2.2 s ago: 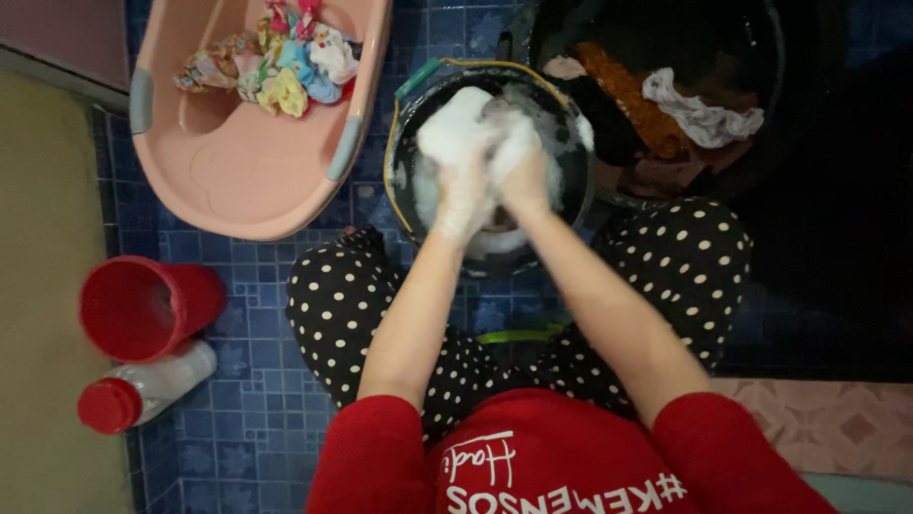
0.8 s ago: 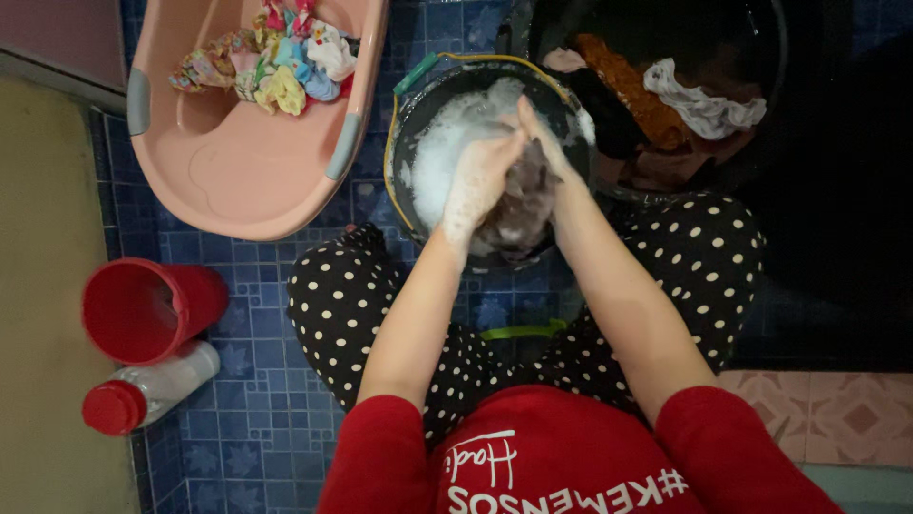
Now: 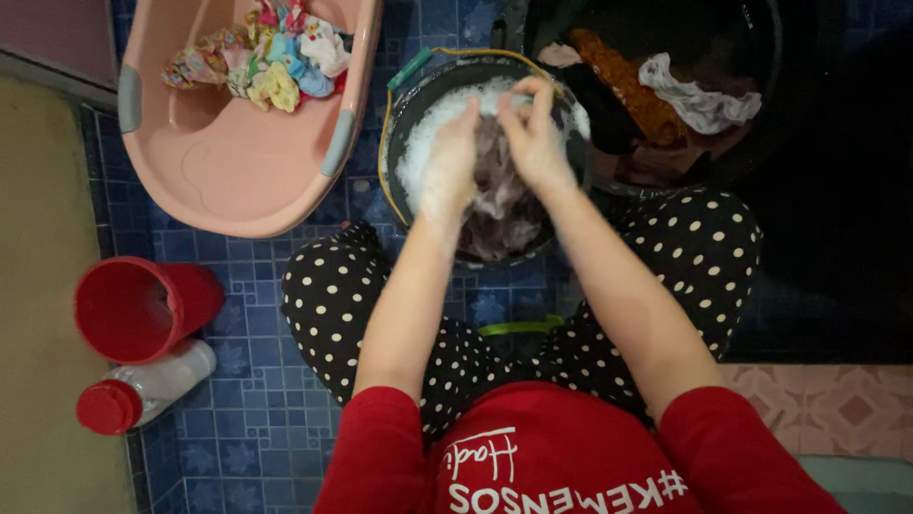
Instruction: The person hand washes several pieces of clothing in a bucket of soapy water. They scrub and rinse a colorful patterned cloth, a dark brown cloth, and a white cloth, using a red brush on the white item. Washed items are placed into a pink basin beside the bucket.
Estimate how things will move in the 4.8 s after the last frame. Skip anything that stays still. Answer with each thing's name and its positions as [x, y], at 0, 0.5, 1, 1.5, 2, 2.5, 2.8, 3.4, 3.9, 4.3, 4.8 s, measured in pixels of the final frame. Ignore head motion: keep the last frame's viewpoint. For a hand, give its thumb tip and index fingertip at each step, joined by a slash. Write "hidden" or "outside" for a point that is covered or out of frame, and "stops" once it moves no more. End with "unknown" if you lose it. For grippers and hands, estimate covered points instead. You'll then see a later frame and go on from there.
dark brown cloth: [496, 186] [455, 156] [491, 125] [500, 174] [507, 162] [513, 176] [496, 157] [485, 165] [511, 167] [479, 154] [475, 171]
left hand: [474, 107]/[488, 115] [410, 92]/[402, 89] [418, 96]/[397, 80] [469, 119]/[489, 134] [477, 127]/[474, 126] [491, 131]/[500, 124] [475, 127]/[491, 124] [483, 127]/[491, 123] [498, 144]/[476, 117] [463, 126]/[460, 110] [450, 113]/[445, 102]
right hand: [505, 102]/[514, 91] [497, 193]/[503, 186] [528, 112]/[539, 104] [444, 209]/[452, 201] [504, 123]/[511, 105] [517, 119]/[511, 115] [479, 166]/[478, 159] [479, 154]/[480, 154] [513, 96]/[507, 115] [473, 149]/[475, 140] [447, 184]/[467, 157]

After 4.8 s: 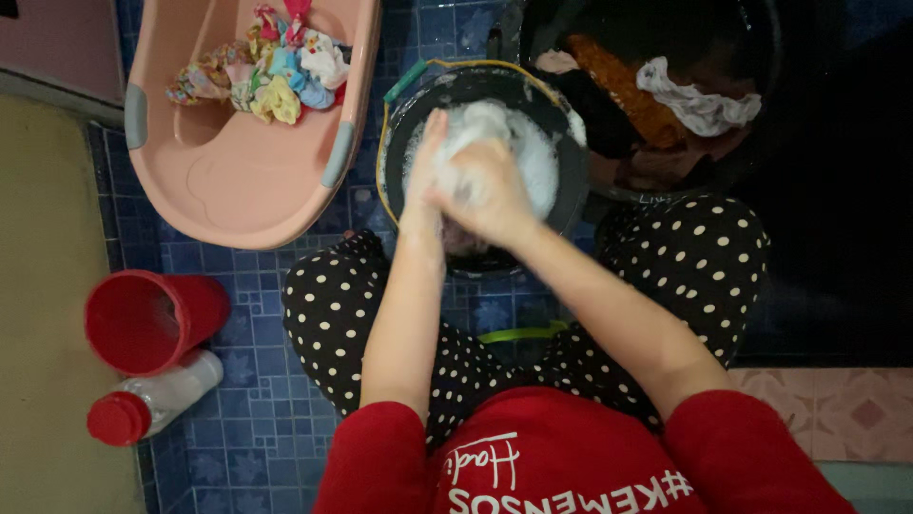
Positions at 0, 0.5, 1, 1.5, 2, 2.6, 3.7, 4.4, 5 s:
dark brown cloth: [468, 178] [509, 184] [484, 195] [480, 174] [468, 141] [516, 138] [483, 179] [479, 165] [473, 171]
left hand: [440, 123]/[436, 111] [489, 148]/[491, 141] [463, 137]/[486, 162] [484, 152]/[467, 120] [332, 120]/[332, 101] [494, 141]/[502, 133] [482, 148]/[485, 135] [467, 141]/[467, 132] [465, 140]/[470, 134]
right hand: [439, 193]/[459, 165] [508, 113]/[496, 116] [488, 127]/[493, 134] [479, 155]/[486, 129] [601, 102]/[591, 76] [531, 131]/[520, 106] [493, 143]/[477, 144] [485, 134]/[487, 134] [468, 151]/[469, 137]

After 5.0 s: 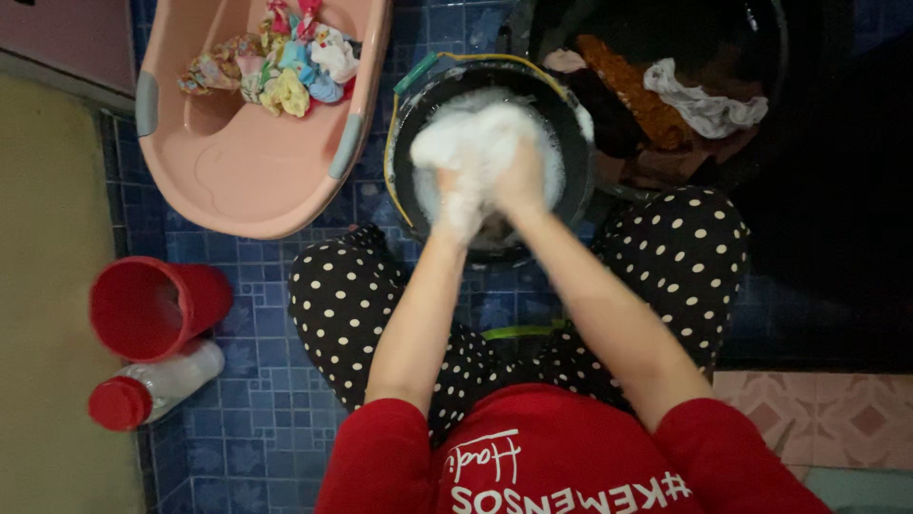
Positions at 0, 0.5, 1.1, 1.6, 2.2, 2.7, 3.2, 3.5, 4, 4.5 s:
dark brown cloth: [485, 168] [479, 167] [479, 187] [517, 186] [487, 193] [508, 185] [481, 167] [484, 176] [519, 155] [494, 168]
left hand: [479, 137]/[483, 131] [463, 124]/[484, 117] [475, 141]/[486, 135] [510, 156]/[507, 141] [470, 140]/[493, 140] [476, 144]/[489, 147] [458, 129]/[446, 120] [419, 108]/[395, 87] [528, 152]/[538, 140] [485, 138]/[490, 137]
right hand: [481, 148]/[483, 134] [454, 187]/[462, 166] [466, 201]/[469, 180] [537, 118]/[527, 125] [480, 165]/[486, 166] [465, 207]/[465, 191] [527, 198]/[540, 154] [564, 156]/[556, 144] [534, 115]/[537, 104] [482, 192]/[489, 183]

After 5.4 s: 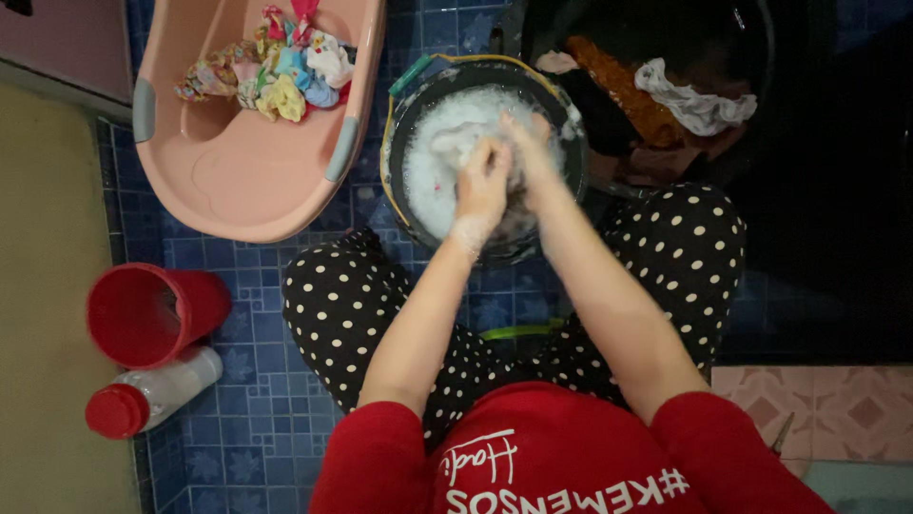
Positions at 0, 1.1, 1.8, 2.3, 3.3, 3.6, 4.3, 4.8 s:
dark brown cloth: [509, 178] [461, 167] [466, 174] [481, 172] [493, 162] [495, 158] [477, 174] [492, 174]
left hand: [495, 148]/[494, 137] [445, 143]/[471, 137] [443, 153]/[462, 138] [467, 148]/[456, 118] [454, 147]/[441, 102] [427, 142]/[417, 116] [445, 149]/[468, 136] [456, 144]/[466, 129]
right hand: [509, 128]/[521, 116] [458, 176]/[472, 151] [445, 218]/[449, 191] [506, 137]/[478, 130] [489, 173]/[524, 119] [545, 104]/[535, 92] [422, 232]/[444, 206] [479, 154]/[476, 128]

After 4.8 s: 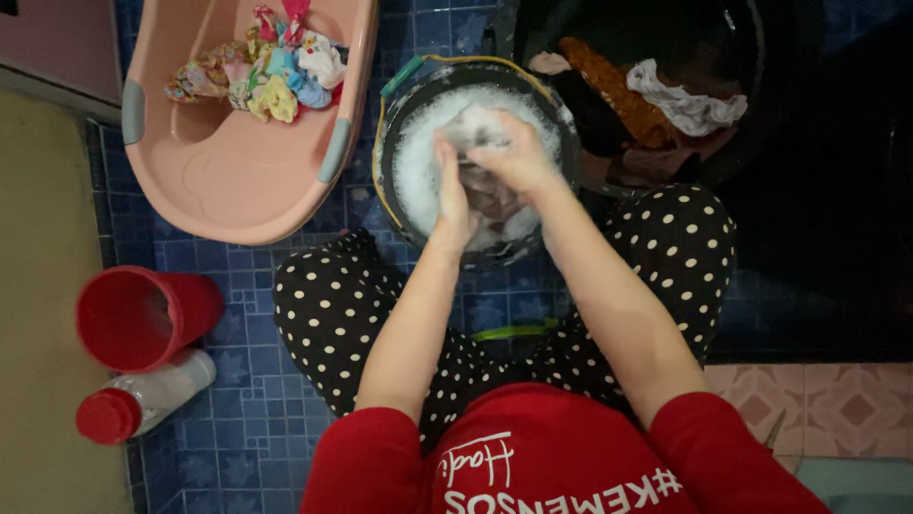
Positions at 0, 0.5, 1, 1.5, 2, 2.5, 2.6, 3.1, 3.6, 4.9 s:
dark brown cloth: [485, 174] [484, 175] [466, 171] [453, 178] [489, 190] [507, 201] [501, 190] [495, 198] [466, 198] [517, 140]
left hand: [448, 145]/[458, 129] [462, 145]/[468, 129] [460, 163]/[454, 135] [444, 143]/[457, 131] [463, 153]/[465, 138] [494, 167]/[490, 147] [475, 155]/[472, 136] [472, 150]/[478, 147] [471, 148]/[478, 144] [504, 160]/[506, 144]
right hand: [472, 154]/[468, 129] [487, 123]/[490, 122] [460, 162]/[472, 132] [443, 193]/[445, 181] [484, 152]/[483, 132] [489, 144]/[506, 124] [492, 145]/[510, 121] [495, 141]/[494, 133] [451, 189]/[463, 179] [520, 111]/[528, 107]

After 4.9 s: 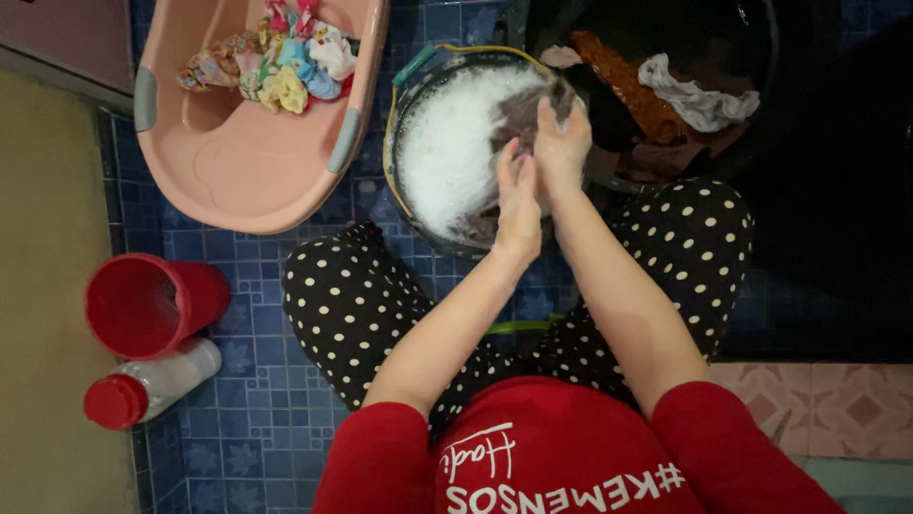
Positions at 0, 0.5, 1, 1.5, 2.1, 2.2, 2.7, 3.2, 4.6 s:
dark brown cloth: [528, 136] [498, 177] [476, 175] [515, 181] [527, 183] [508, 183] [523, 197] [484, 179] [514, 170]
left hand: [514, 155]/[516, 140] [493, 145]/[492, 143] [450, 127]/[461, 112] [480, 143]/[486, 131] [502, 143]/[507, 136] [481, 138]/[492, 131] [496, 165]/[509, 151] [476, 140]/[478, 131] [500, 147]/[498, 137]
right hand: [532, 107]/[540, 104] [511, 151]/[496, 155] [461, 204]/[452, 182] [493, 131]/[494, 115] [525, 118]/[515, 117] [492, 144]/[490, 134] [509, 130]/[506, 125] [485, 149]/[504, 129] [517, 137]/[511, 107]

